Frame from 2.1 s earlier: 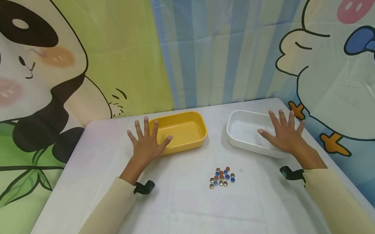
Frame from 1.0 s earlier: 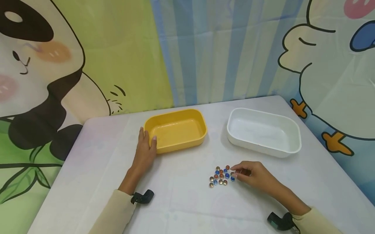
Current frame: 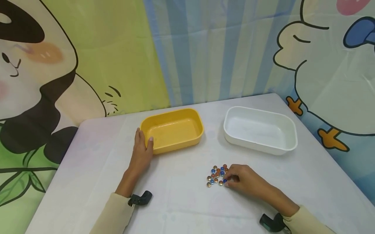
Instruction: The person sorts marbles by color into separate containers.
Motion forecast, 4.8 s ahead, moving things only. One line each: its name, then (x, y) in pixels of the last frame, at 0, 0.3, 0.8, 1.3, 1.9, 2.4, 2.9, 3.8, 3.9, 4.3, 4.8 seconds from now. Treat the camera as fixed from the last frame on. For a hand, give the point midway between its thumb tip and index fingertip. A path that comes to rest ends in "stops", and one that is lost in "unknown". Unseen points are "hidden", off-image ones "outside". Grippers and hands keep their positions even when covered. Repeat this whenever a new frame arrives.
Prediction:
dark blue marble: (225, 181) (227, 173) (228, 156) (219, 141) (211, 127) (201, 121) (197, 116) (189, 133) stops
right hand: (224, 184) (226, 175) (227, 159) (219, 142) (210, 127) (200, 121) (195, 117) (192, 115) (192, 115) (194, 115) (203, 126)

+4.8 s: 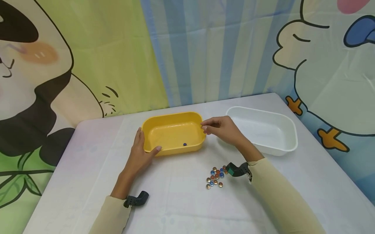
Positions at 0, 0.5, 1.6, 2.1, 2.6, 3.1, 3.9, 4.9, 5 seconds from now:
blue marble: (221, 175) (221, 175) (221, 175) (221, 177) (221, 179) (221, 178) (222, 175) (210, 144) (209, 141)
right hand: (202, 127) (213, 148) (225, 177) (221, 176) (220, 181) (219, 180) (220, 178) (210, 145) (209, 142)

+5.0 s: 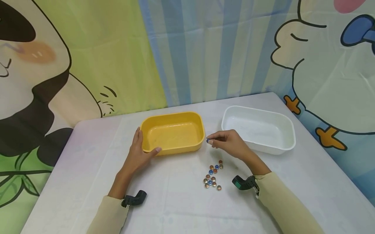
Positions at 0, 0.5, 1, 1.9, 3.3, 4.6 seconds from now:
blue marble: (207, 140) (204, 131) (202, 124) (196, 116) (177, 131) hidden
right hand: (208, 141) (204, 132) (201, 124) (195, 115) (190, 112) (197, 125)

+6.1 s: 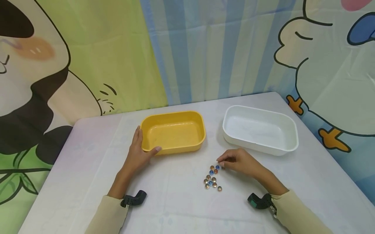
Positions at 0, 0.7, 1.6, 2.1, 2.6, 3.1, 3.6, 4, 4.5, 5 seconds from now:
blue marble: (217, 167) (213, 166) hidden hidden hidden hidden (211, 145) (207, 135) (203, 127) (195, 120)
right hand: (218, 164) (212, 168) (209, 168) (210, 170) (213, 165) (215, 159) (210, 146) (206, 136) (200, 127) (193, 120)

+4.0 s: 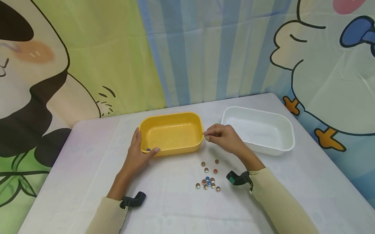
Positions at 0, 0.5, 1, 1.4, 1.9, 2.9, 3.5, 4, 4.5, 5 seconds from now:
blue marble: (204, 135) (201, 126) (193, 120) (192, 118) (191, 115) (149, 139) stops
right hand: (204, 137) (198, 128) (191, 121) (191, 119) (189, 116) (189, 117) (191, 127) (200, 155) (207, 172) (205, 177)

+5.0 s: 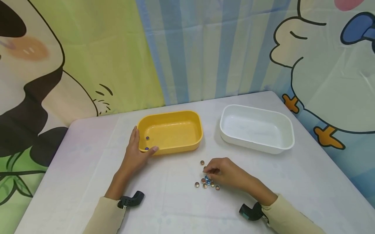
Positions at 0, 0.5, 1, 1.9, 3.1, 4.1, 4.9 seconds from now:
blue marble: (207, 177) (204, 176) (202, 176) (203, 159) (188, 121) (185, 117) (169, 124)
right hand: (205, 177) (203, 178) (202, 179) (202, 162) (186, 123) (183, 116) (184, 115)

